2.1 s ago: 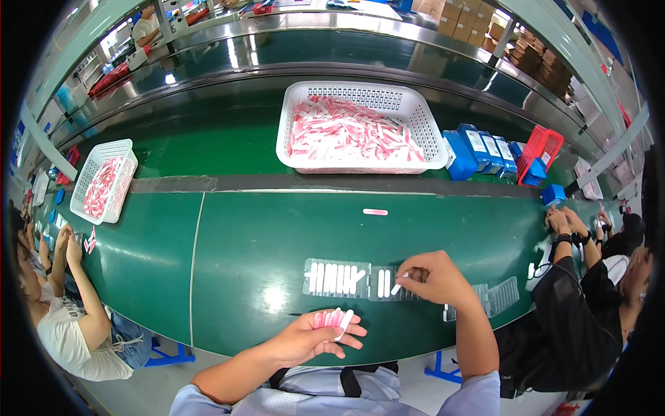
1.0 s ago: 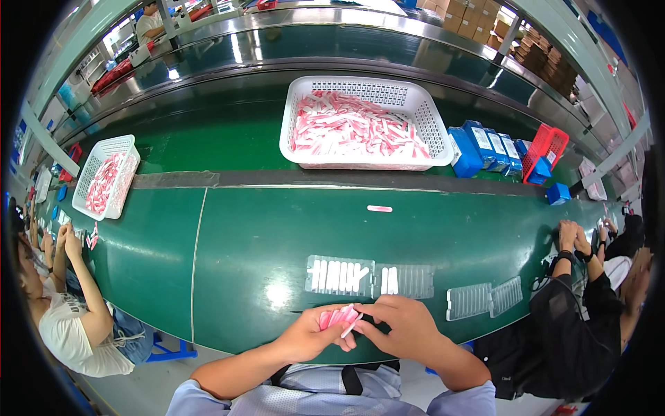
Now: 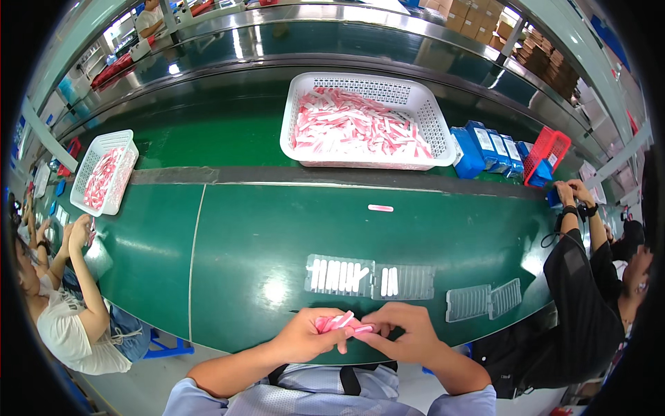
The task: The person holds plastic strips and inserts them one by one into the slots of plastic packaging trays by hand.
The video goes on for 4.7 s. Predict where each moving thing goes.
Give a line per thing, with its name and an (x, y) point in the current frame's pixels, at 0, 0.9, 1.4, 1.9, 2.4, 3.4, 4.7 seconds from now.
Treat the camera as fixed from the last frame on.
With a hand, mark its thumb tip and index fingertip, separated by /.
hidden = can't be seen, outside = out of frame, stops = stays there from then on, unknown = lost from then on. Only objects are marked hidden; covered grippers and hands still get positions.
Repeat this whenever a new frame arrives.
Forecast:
bunch of pink and white strips: (337, 323) (332, 311) (324, 308) (344, 315) (344, 326) (345, 318) (354, 317)
pink and white strip: (363, 329) (394, 289) (405, 281) stops
pink and white strip: hidden hidden hidden hidden (362, 314) (385, 308) (414, 282)
left hand: (353, 330)/(361, 329) (345, 319)/(354, 314) (337, 319)/(349, 307) (357, 328)/(369, 319) (356, 320)/(371, 332) (359, 324)/(367, 327) (371, 323)/(377, 325)
right hand: (375, 328)/(373, 316) (386, 295)/(389, 283) (411, 292)/(418, 282) (390, 314)/(389, 299) (366, 319)/(363, 310) (401, 308)/(395, 300) (392, 322)/(391, 309)

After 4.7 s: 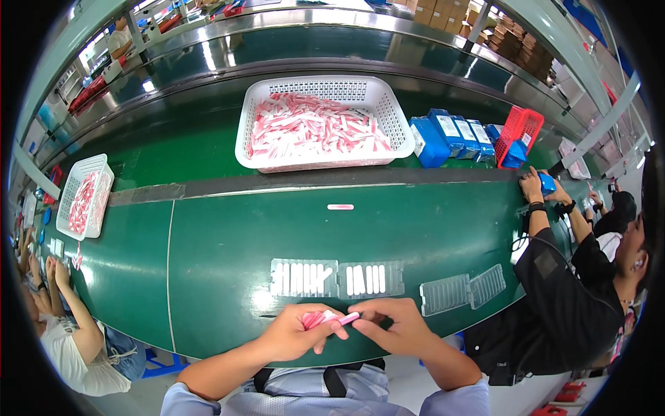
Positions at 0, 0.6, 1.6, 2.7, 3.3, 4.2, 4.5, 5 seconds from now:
bunch of pink and white strips: (322, 318) (321, 312) (331, 296) (314, 304) (333, 316) (266, 298) (268, 294) (266, 289)
pink and white strip: (348, 318) (397, 276) (389, 274) stops
left hand: (339, 323)/(347, 324) (338, 315)/(344, 308) (348, 303)/(364, 300) (321, 306)/(326, 279) (333, 317)/(327, 284) (287, 304)/(284, 272) (287, 302)/(282, 264) (289, 304)/(280, 260)
right hand: (361, 321)/(358, 307) (409, 274)/(407, 273) (382, 288)/(381, 278) (398, 272)/(398, 256) (375, 307)/(372, 287) (314, 315)/(304, 278) (313, 312)/(304, 278) (330, 302)/(324, 260)

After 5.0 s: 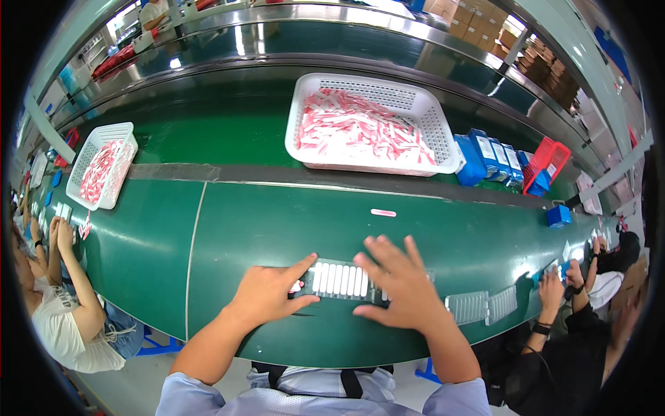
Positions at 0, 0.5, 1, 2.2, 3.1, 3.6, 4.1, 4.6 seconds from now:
bunch of pink and white strips: (296, 286) (289, 285) (289, 273) (330, 295) (277, 271) (289, 283) (253, 243) (271, 261)
clear hinged slotted tray: (373, 284) (370, 284) (366, 270) (462, 241) stops
clear hinged slotted tray: (487, 307) (487, 307) (487, 307) (416, 293) (352, 274) stops
left hand: (318, 303)/(315, 258) (313, 304)/(308, 257) (317, 297)/(309, 251) (359, 321)/(353, 272) (305, 280)/(307, 260) (298, 292)/(325, 275) (261, 236)/(278, 223) (279, 257)/(305, 248)
right hand: (363, 306)/(364, 264) (417, 308)/(423, 280) (419, 285)/(432, 247) (391, 311)/(410, 284) (358, 287)/(357, 243) (309, 279)/(305, 257) (304, 295)/(308, 280) (301, 261)/(301, 239)

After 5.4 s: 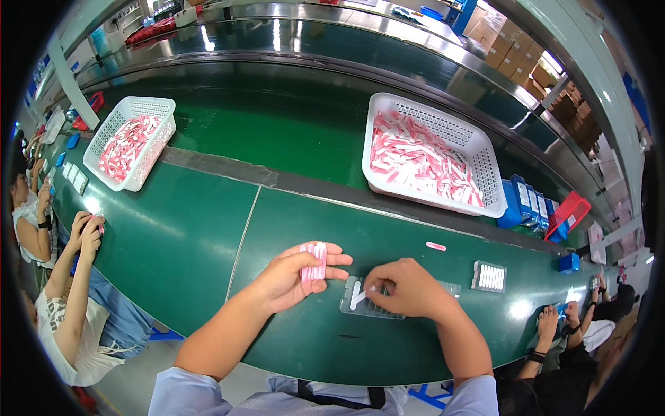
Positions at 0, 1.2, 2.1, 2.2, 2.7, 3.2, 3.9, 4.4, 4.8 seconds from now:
bunch of pink and white strips: (313, 262) (343, 289) (318, 263) (316, 263) (324, 282) stops
pink and white strip: hidden (354, 286) (370, 297) (375, 298) (374, 287) (369, 294) stops
pink and white strip: hidden hidden (351, 336) (351, 336) (351, 336) (351, 336) (348, 335) (356, 341) (405, 298)
left hand: (321, 258)/(337, 251) (353, 285)/(371, 280) (332, 264)/(341, 265) (338, 267)/(342, 268) (347, 293)/(349, 287) (345, 293)/(346, 286) (345, 293)/(348, 286) (346, 294)/(346, 286) (345, 290)/(351, 282)
right hand: (374, 293)/(373, 288) (368, 283)/(373, 263) (379, 295)/(378, 288) (381, 297)/(380, 291) (379, 279)/(385, 283) (370, 297)/(368, 277) (360, 338)/(351, 326) (363, 340)/(358, 332) (420, 302)/(423, 301)

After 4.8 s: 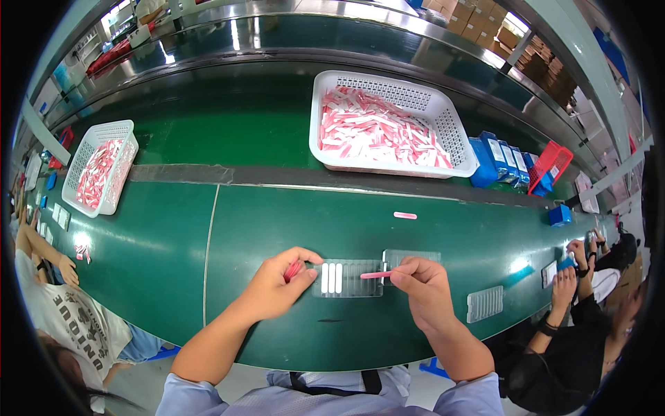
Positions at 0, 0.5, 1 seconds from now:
bunch of pink and white strips: (294, 270) (294, 267) (290, 308)
pink and white strip: (376, 275) (351, 274) (346, 275)
left hand: (315, 274)/(321, 266) (309, 268)/(321, 250) (306, 315)/(320, 292)
right hand: (394, 277)/(396, 276) (354, 276)/(352, 267) (351, 269)/(345, 246)

